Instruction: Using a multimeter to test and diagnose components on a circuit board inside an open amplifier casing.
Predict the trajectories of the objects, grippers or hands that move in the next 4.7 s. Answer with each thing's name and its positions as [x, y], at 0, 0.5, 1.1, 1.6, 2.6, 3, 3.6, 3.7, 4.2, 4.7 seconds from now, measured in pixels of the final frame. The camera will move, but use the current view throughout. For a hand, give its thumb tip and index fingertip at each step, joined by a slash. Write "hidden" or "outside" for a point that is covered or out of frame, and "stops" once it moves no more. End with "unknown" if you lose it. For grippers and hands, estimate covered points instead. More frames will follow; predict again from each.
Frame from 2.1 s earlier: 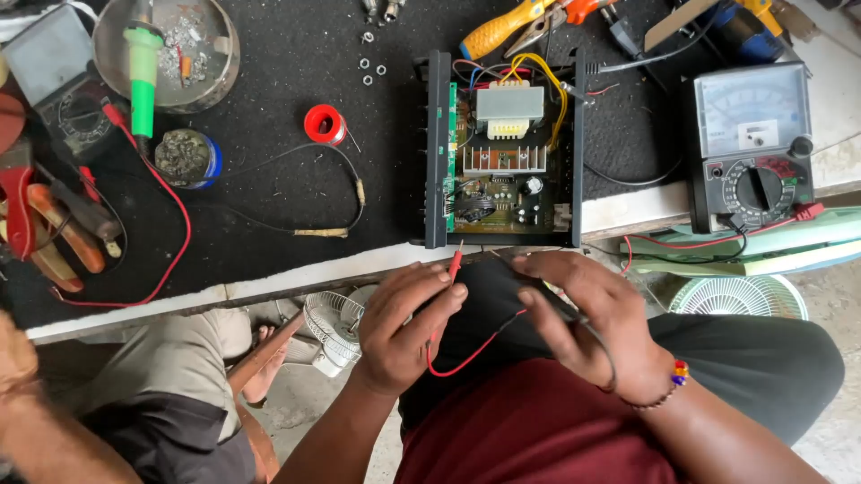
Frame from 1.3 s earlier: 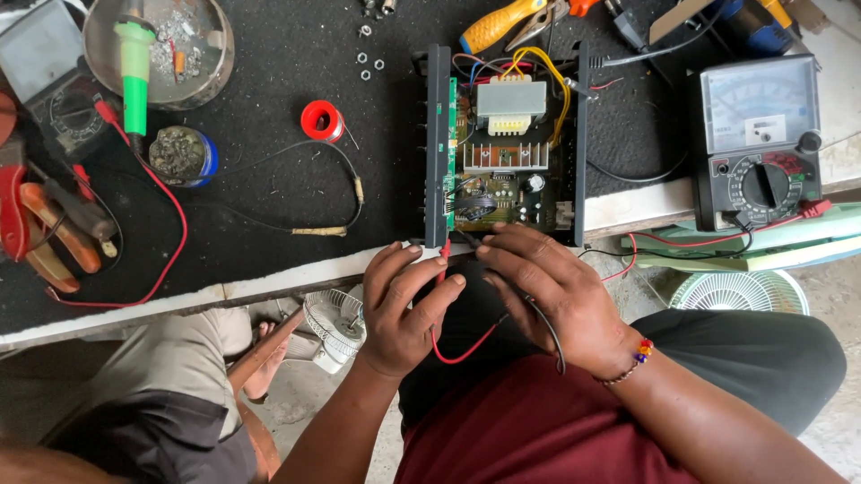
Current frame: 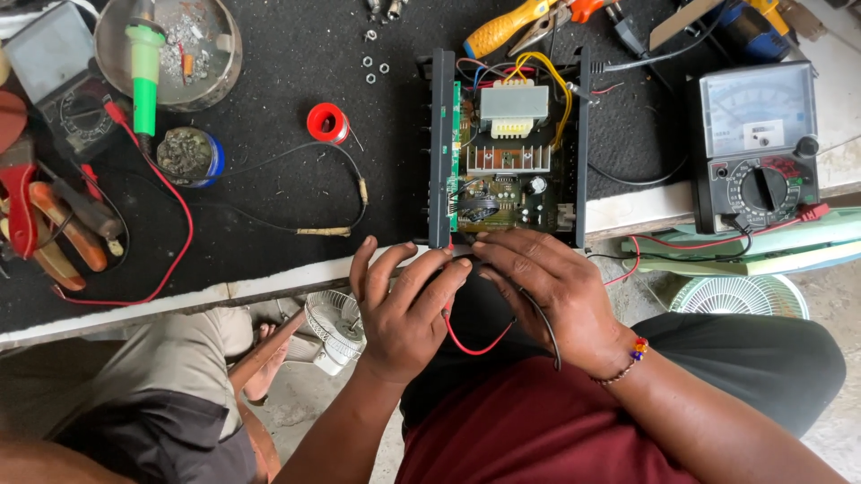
black multimeter probe: [492, 265] [491, 265] [491, 264] [492, 265] [501, 271] [515, 282] [513, 329] [516, 334] [490, 309] [490, 309]
right hand: [483, 274]/[473, 248] [478, 265]/[470, 250] [478, 266]/[468, 248] [478, 265]/[468, 248] [480, 263]/[469, 249] [518, 305]/[503, 285] [496, 323]/[492, 302] [500, 325]/[488, 303] [792, 202]/[806, 164] [778, 211]/[773, 165]

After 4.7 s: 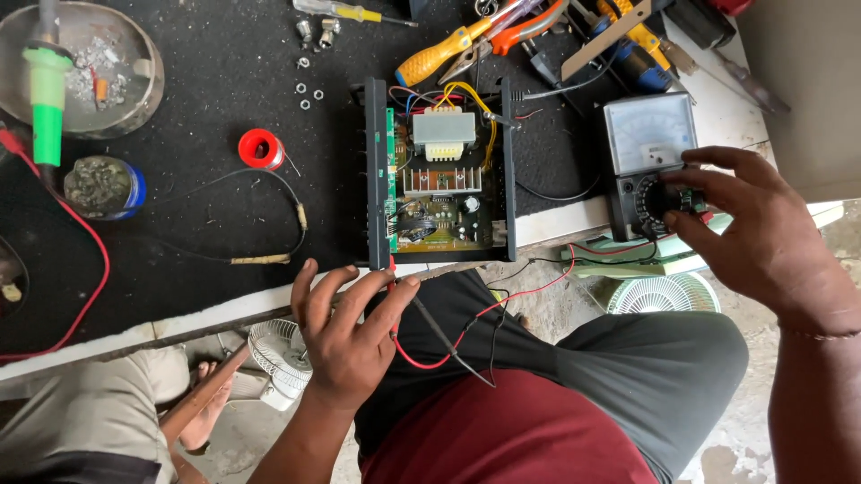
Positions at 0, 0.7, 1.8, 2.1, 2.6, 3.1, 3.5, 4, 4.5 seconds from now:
analog multimeter with white sticker: [654, 167] [651, 165] [636, 183] [637, 180] [636, 180] [636, 184] [632, 169] stops
left hand: [403, 287]/[416, 282] [402, 289]/[414, 281] [403, 287]/[414, 283] [401, 287]/[414, 281] [397, 289]/[415, 280] [391, 289]/[414, 281] [401, 289]/[414, 283] [384, 290]/[414, 283] [387, 290]/[414, 278]
right hand: [676, 218]/[669, 178] [691, 211]/[667, 181] [673, 229]/[648, 208] [676, 226]/[645, 209] [669, 229]/[648, 209] [676, 230]/[647, 206] [636, 273]/[645, 184] [669, 227]/[671, 175] [452, 355]/[419, 331]

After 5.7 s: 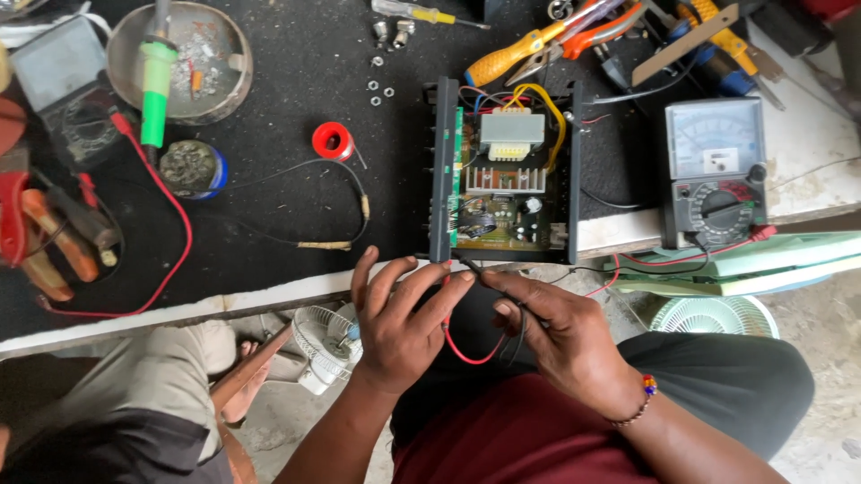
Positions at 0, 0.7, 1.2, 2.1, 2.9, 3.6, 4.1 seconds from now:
red multimeter probe: [445, 286] [448, 280] [448, 284] [473, 307] [477, 313] [437, 341] [437, 333]
black multimeter probe: [490, 280] [489, 279] [517, 285] [565, 297] [543, 340] [581, 304] [533, 303]
left hand: [446, 281]/[470, 275] [453, 284]/[468, 276] [459, 282]/[464, 277] [462, 322]/[493, 328] [477, 319]/[485, 299] [428, 316]/[420, 290] [455, 291]/[462, 286]
right hand: [506, 309]/[489, 276] [502, 312]/[487, 276] [534, 314]/[520, 286] [584, 350]/[576, 332] [556, 357]/[546, 340] [580, 361]/[583, 326] [541, 330]/[534, 301]

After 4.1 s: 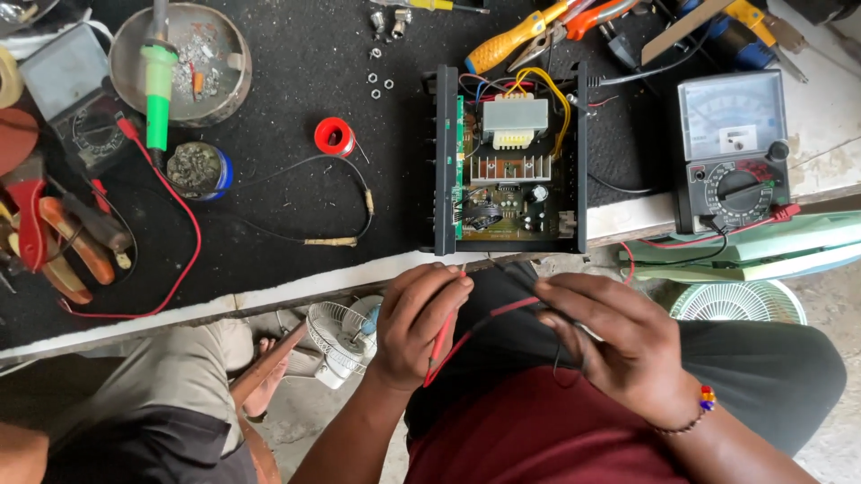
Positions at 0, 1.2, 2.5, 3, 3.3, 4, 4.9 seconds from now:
red multimeter probe: [444, 327] [460, 297] [440, 298] [457, 287] stops
black multimeter probe: [541, 294] [506, 267] [504, 265] [503, 265] [501, 264] stops
left hand: [461, 283]/[467, 279] [466, 265]/[468, 250] [446, 299]/[453, 272] [464, 278]/[466, 267] [460, 277]/[466, 264] stops
right hand: [550, 322]/[541, 291] [520, 295]/[500, 273] [516, 298]/[504, 268] [517, 293]/[501, 270] [515, 294]/[498, 270] [511, 295]/[495, 271] [506, 290]/[489, 266]

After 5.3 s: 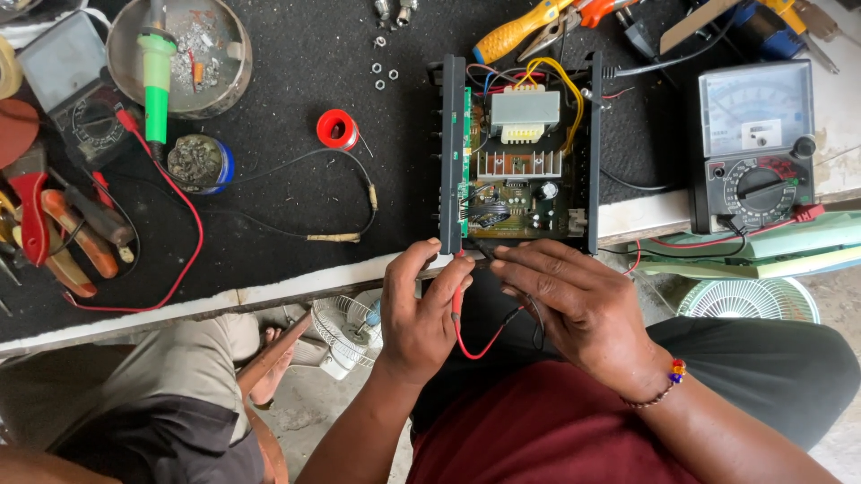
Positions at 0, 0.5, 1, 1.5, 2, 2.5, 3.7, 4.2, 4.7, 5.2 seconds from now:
black multimeter probe: [500, 266] [499, 266] [500, 266] [500, 268] [500, 268] [498, 269] [505, 272] [853, 164] [828, 148] [823, 141]
right hand: [508, 293]/[493, 268] [507, 292]/[492, 267] [510, 293]/[491, 269] [512, 293]/[492, 269] [512, 295]/[491, 270] [509, 295]/[492, 271] [521, 306]/[503, 280] [774, 201]/[802, 181] [760, 200]/[776, 163] [758, 195]/[775, 150]

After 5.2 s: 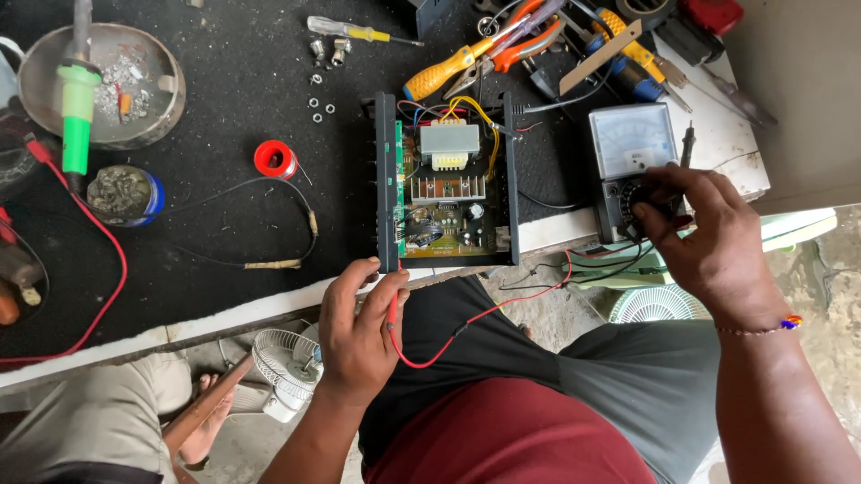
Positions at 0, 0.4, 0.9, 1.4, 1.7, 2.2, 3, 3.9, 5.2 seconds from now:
red multimeter probe: [394, 301] [393, 302] [392, 302] [393, 303] [392, 303] [392, 317] [359, 190] [379, 241] [378, 241]
black multimeter probe: [683, 164] [684, 170] [687, 168] [676, 167] [671, 167] [763, 183] [538, 199] [560, 229] [481, 287]
open amplifier casing: [447, 180] [447, 180] [447, 180] [447, 180] [447, 180] [447, 180] [439, 179] [446, 201] [446, 201]
left hand: [399, 290]/[402, 274] [400, 288]/[401, 273] [399, 289]/[402, 274] [399, 289]/[402, 274] [399, 290]/[402, 274] [401, 312]/[399, 291] [394, 218]/[361, 159] [406, 264]/[392, 225] [390, 249]/[388, 231]
right hand: [644, 209]/[652, 172] [644, 202]/[655, 175] [652, 209]/[655, 180] [659, 211]/[644, 188] [662, 211]/[641, 192] [708, 225]/[707, 206] [496, 254]/[526, 222] [514, 271]/[539, 268] [480, 333]/[473, 330]

